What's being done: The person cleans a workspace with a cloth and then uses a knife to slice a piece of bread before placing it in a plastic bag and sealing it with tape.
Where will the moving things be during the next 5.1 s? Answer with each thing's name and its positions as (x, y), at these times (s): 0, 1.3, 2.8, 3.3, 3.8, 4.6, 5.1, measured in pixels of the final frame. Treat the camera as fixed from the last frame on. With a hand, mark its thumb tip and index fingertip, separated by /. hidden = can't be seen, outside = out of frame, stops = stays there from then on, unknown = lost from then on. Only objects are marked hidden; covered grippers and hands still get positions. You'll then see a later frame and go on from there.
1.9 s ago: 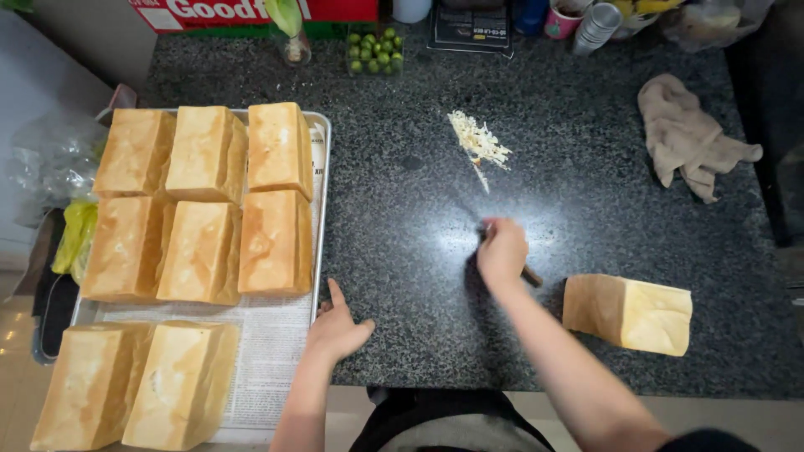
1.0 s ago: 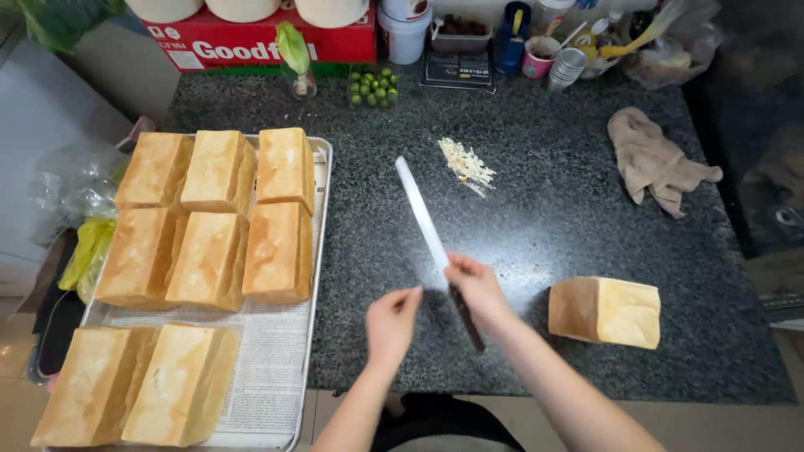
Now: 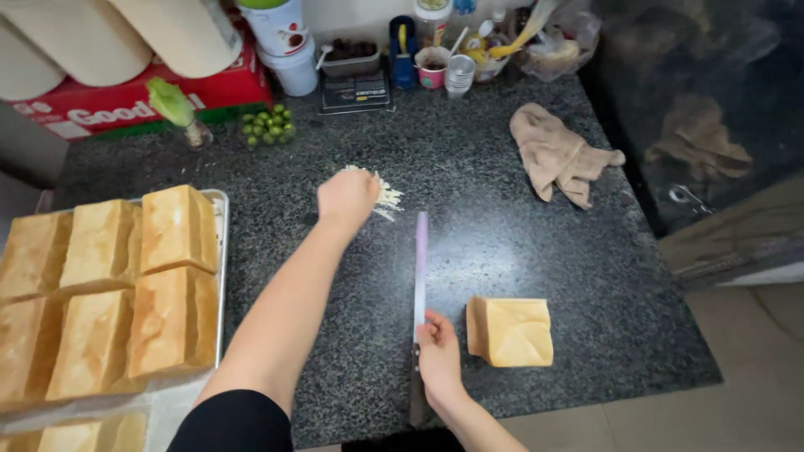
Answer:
long bread knife with wooden handle: (420, 319) (453, 285) stops
white plastic basket: hidden outside (208, 447) outside outside (226, 449) (226, 449)
left hand: (377, 181)/(367, 191) outside unknown
right hand: (419, 328)/(421, 315) (208, 447)/outside outside outside outside outside outside

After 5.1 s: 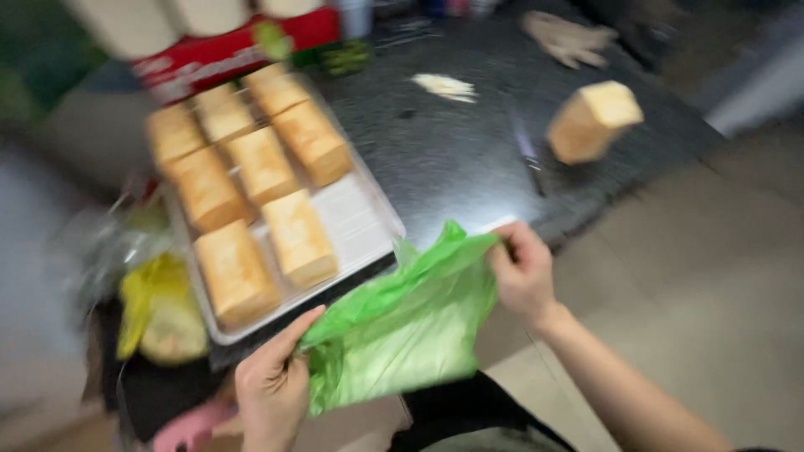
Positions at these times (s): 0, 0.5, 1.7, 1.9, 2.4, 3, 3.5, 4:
green plastic bag: (402, 320) (661, 329) (698, 62) (713, 50) (688, 95) (632, 128) (645, 104) (635, 113)
clear plastic bread bag: hidden hidden hidden hidden hidden hidden (682, 75) (654, 99)
left hand: (307, 347)/(314, 314) (651, 351)/(621, 296) (670, 38)/(674, 38) (669, 42)/(671, 37) (710, 70)/(689, 80) (593, 88)/(585, 94) (703, 45)/(707, 45) (647, 84)/(647, 81)
right hand: (485, 252)/(481, 250) outside/(779, 363) outside outside (726, 86)/(760, 25) (707, 116)/(702, 83) (666, 97)/(661, 91) (668, 102)/(670, 101)

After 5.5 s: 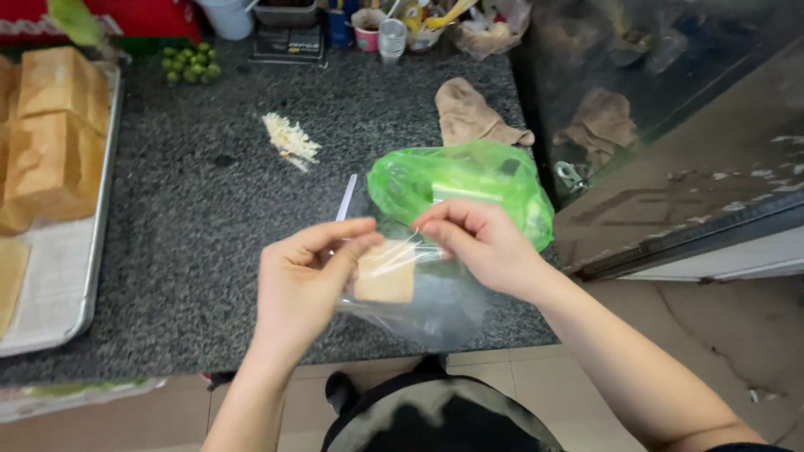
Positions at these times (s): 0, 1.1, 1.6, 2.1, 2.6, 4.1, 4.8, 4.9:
loaf of bread: (384, 271) (384, 271) (384, 271) (384, 271) (384, 271) (396, 311) (399, 281) (391, 282)
clear plastic bread bag: (408, 282) (320, 252) (353, 375) (391, 363) (356, 303) (396, 328) (402, 289) (395, 279)
left hand: (367, 241)/(372, 228) (328, 278)/(347, 266) (300, 290)/(330, 290) (358, 261)/(362, 258) (356, 245)/(370, 245) (366, 326)/(372, 322) (365, 277)/(382, 268) (360, 277)/(378, 269)
right hand: (427, 238)/(414, 234) (428, 243)/(425, 240) (414, 288)/(405, 291) (434, 258)/(427, 258) (423, 242)/(404, 243) (422, 314)/(421, 304) (417, 285)/(405, 274) (412, 276)/(397, 273)

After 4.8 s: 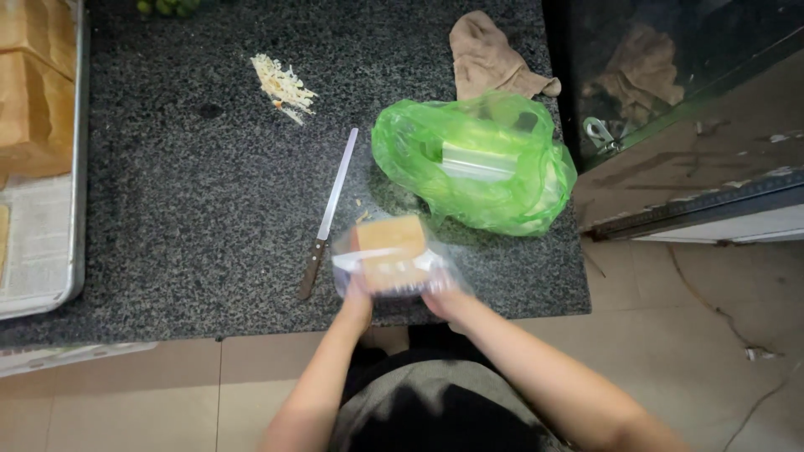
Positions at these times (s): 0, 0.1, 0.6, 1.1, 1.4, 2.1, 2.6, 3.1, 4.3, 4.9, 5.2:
loaf of bread: (391, 254) (382, 255) (220, 279) (198, 256) (158, 273) (45, 265) (64, 270) (51, 256) (132, 243) (119, 241) (134, 239)
clear plastic bread bag: (394, 261) (387, 251) (216, 248) (200, 230) (166, 252) (59, 247) (57, 260) (61, 246) (102, 234) (130, 232) (136, 230)
left hand: (353, 250)/(374, 238) (348, 250)/(370, 238) (177, 296)/(240, 275) (210, 314)/(191, 299) (151, 311)/(155, 310) outside (104, 312)/(80, 264) outside (105, 255)/(90, 230) (87, 250)/(67, 227) (86, 245)/(63, 220)
right hand: (410, 258)/(398, 244) (405, 248)/(389, 242) (281, 251)/(271, 263) (263, 286)/(268, 265) (234, 260)/(245, 259) (111, 263)/(147, 286) (46, 231)/(45, 196) (127, 203)/(156, 210) (80, 261)/(84, 203) (127, 260)/(164, 197) (168, 232)/(197, 199)

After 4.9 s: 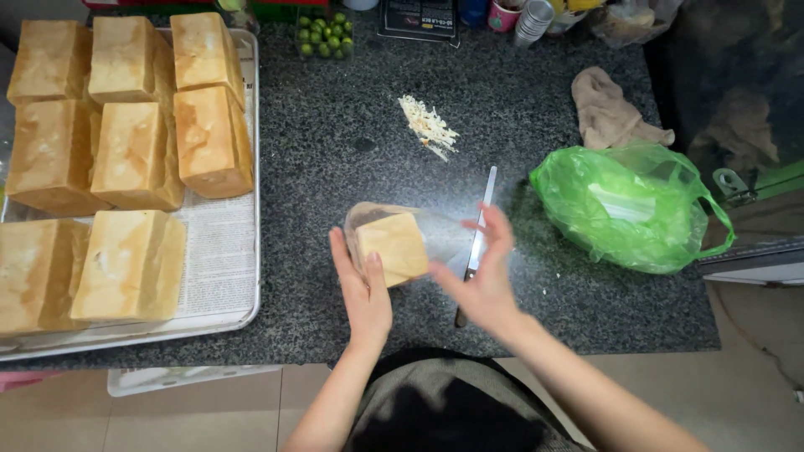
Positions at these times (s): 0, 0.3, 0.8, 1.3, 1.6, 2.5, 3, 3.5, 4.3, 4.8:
loaf of bread: (391, 249) (390, 248) (389, 246) (395, 248) (386, 246) (381, 242) (392, 252) (392, 251) (390, 265) (394, 255)
clear plastic bread bag: (400, 241) (390, 240) (386, 231) (393, 237) (385, 233) (386, 230) (393, 247) (394, 239) (389, 262) (397, 242)
left hand: (370, 254)/(335, 232) (366, 250)/(337, 225) (376, 257)/(351, 233) (407, 265)/(372, 244) (430, 261)/(439, 242) (432, 261)/(427, 255) (425, 181)/(430, 175) (375, 278)/(327, 245) (381, 275)/(355, 246) (383, 271)/(353, 240)
right hand: (432, 265)/(478, 211) (414, 244)/(427, 217) (411, 270)/(418, 229) (423, 256)/(432, 226) (416, 264)/(415, 240) (417, 265)/(407, 256) (424, 256)/(423, 231) (426, 253)/(430, 222) (377, 254)/(372, 262) (461, 208)/(489, 164)

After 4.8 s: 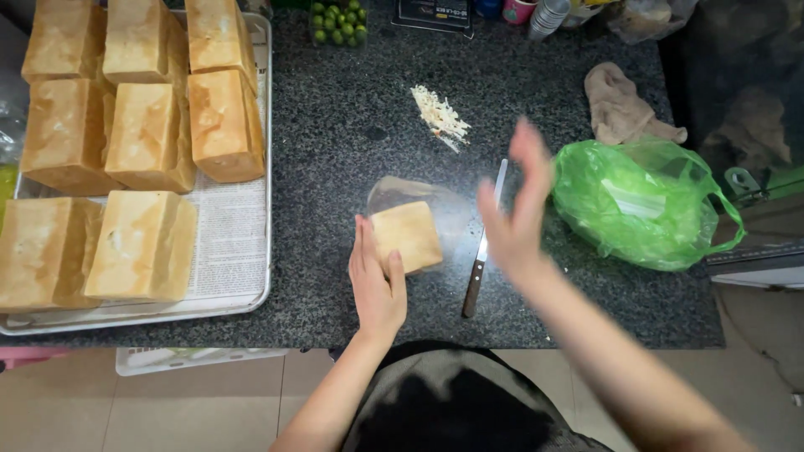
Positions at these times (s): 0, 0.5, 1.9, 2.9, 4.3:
left hand: (393, 253)/(363, 221) (395, 251)/(365, 219) (335, 217)/(326, 188) (403, 284)/(414, 245) (396, 277)/(415, 238)
right hand: (475, 191)/(505, 147) (422, 249)/(426, 214) (398, 273)/(390, 232) (412, 210)/(406, 167) (448, 286)/(440, 263)

